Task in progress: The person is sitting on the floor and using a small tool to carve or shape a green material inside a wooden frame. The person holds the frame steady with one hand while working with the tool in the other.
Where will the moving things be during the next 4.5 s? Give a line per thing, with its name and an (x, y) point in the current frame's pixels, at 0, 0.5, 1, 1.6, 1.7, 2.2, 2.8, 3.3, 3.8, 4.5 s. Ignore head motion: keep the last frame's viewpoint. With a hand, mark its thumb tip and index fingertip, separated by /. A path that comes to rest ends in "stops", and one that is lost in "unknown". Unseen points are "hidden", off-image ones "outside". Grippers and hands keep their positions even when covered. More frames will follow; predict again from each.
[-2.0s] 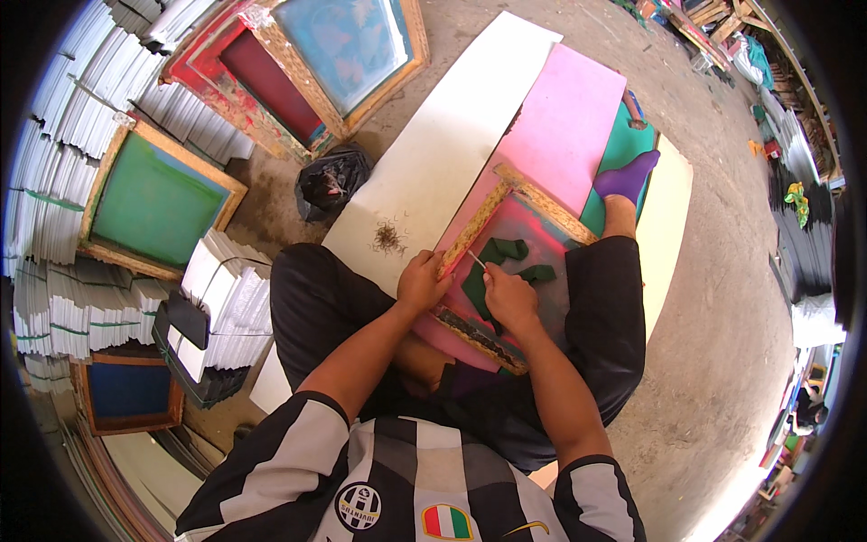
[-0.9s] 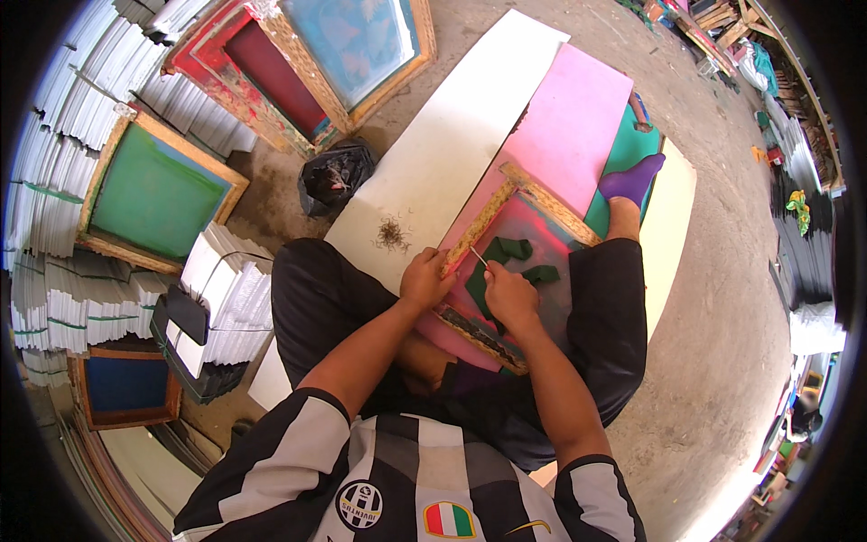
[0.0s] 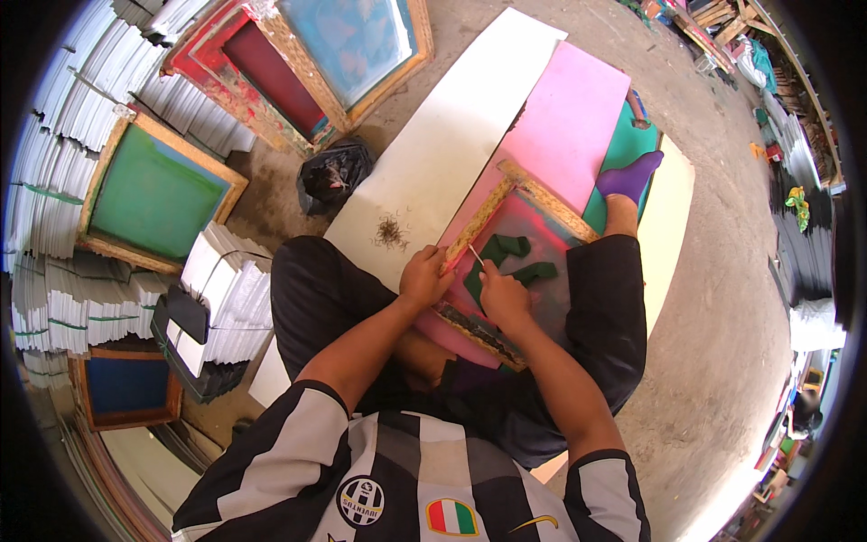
right hand: (484, 277)/(487, 272) (486, 277)/(492, 266) (485, 267)/(483, 261) (481, 276)/(481, 267) (478, 276)/(479, 268) (477, 281)/(481, 278) (478, 271)/(474, 261) (477, 267)/(467, 275) (486, 275)/(487, 267) (479, 280)/(484, 276)

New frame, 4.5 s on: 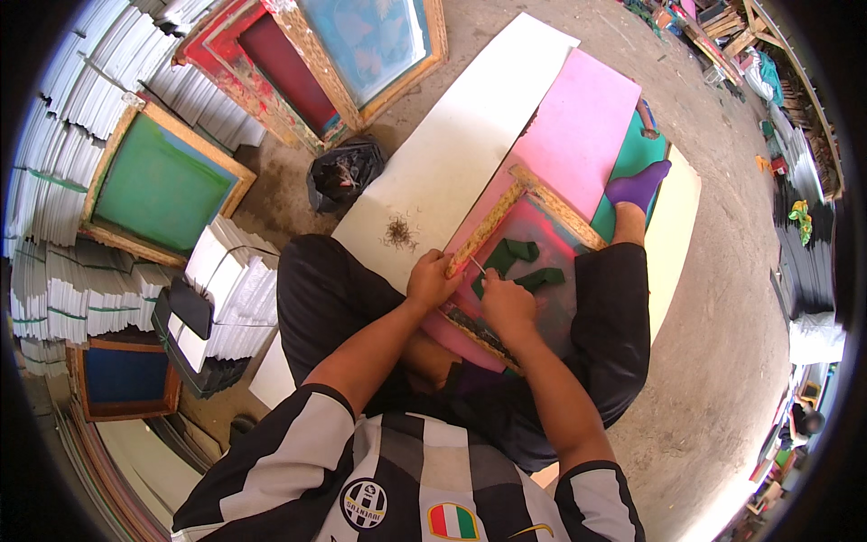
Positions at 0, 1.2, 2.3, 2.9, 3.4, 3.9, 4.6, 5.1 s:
right hand: (486, 284)/(491, 280) (485, 277)/(477, 281) (488, 283)/(493, 277) (487, 284)/(494, 281) (487, 273)/(484, 266) (496, 277)/(497, 267) (491, 274)/(492, 261) (489, 278)/(489, 270)

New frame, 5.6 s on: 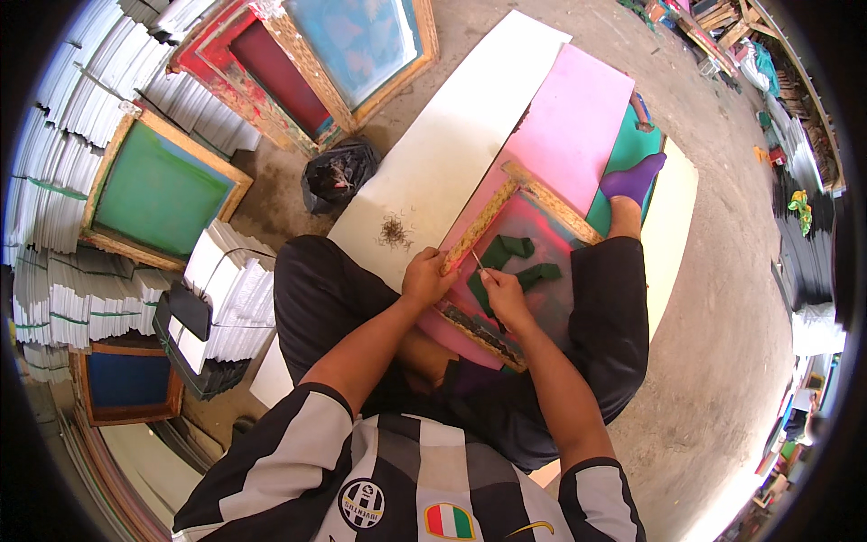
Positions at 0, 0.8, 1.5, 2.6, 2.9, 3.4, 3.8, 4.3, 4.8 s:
left hand: (457, 272)/(448, 255) (455, 272)/(446, 256) (456, 271)/(448, 253) (458, 273)/(447, 252) (455, 281)/(443, 262) (452, 288)/(442, 265) stops
right hand: (483, 273)/(480, 266) (487, 277)/(491, 272) (485, 275)/(487, 262) (487, 285)/(485, 266) (482, 289)/(478, 269) (478, 291)/(474, 274) (477, 292)/(483, 286) stops

